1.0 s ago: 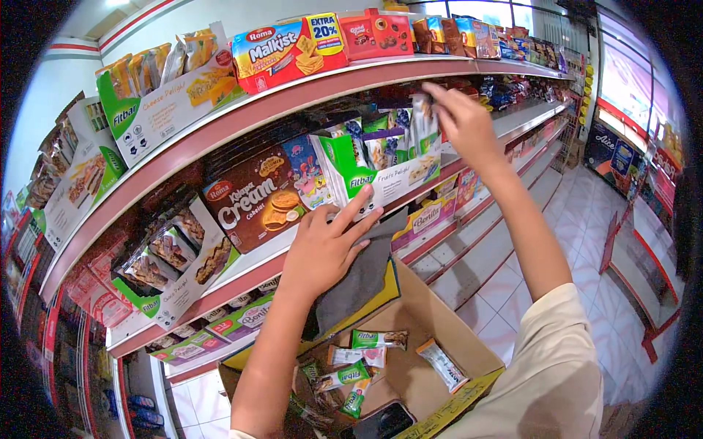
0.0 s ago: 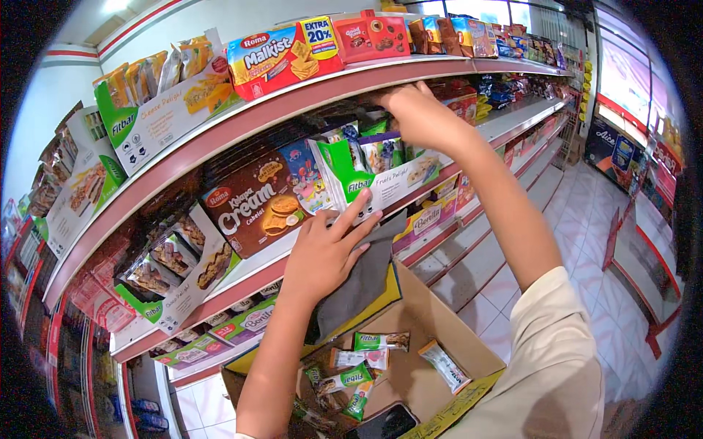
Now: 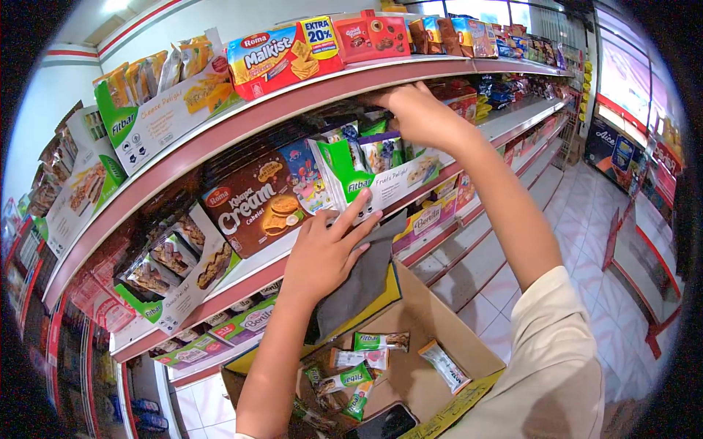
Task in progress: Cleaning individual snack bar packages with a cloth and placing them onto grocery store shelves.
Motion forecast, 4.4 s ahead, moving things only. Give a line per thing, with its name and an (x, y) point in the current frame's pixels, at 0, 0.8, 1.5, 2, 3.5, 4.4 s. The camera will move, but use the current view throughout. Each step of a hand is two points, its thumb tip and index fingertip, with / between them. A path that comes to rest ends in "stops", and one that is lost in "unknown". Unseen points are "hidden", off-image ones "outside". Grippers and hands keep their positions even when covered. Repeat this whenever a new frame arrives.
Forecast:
green, white and purple Fitbar snack bar: hidden hidden (373, 129) (410, 105) (391, 124) (454, 90)
right hand: (403, 119)/(369, 100) (398, 137)/(384, 99) (380, 125)/(370, 119) (436, 81)/(421, 73) (417, 141)/(370, 119) (444, 112)/(459, 79)

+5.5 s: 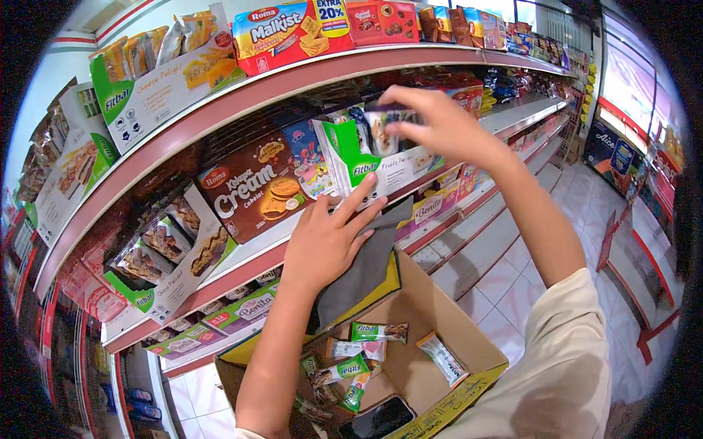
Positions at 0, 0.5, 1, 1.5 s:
right hand: (393, 129)/(384, 104) (410, 109)/(395, 87) (389, 119)/(384, 98) (323, 114)/(340, 98)

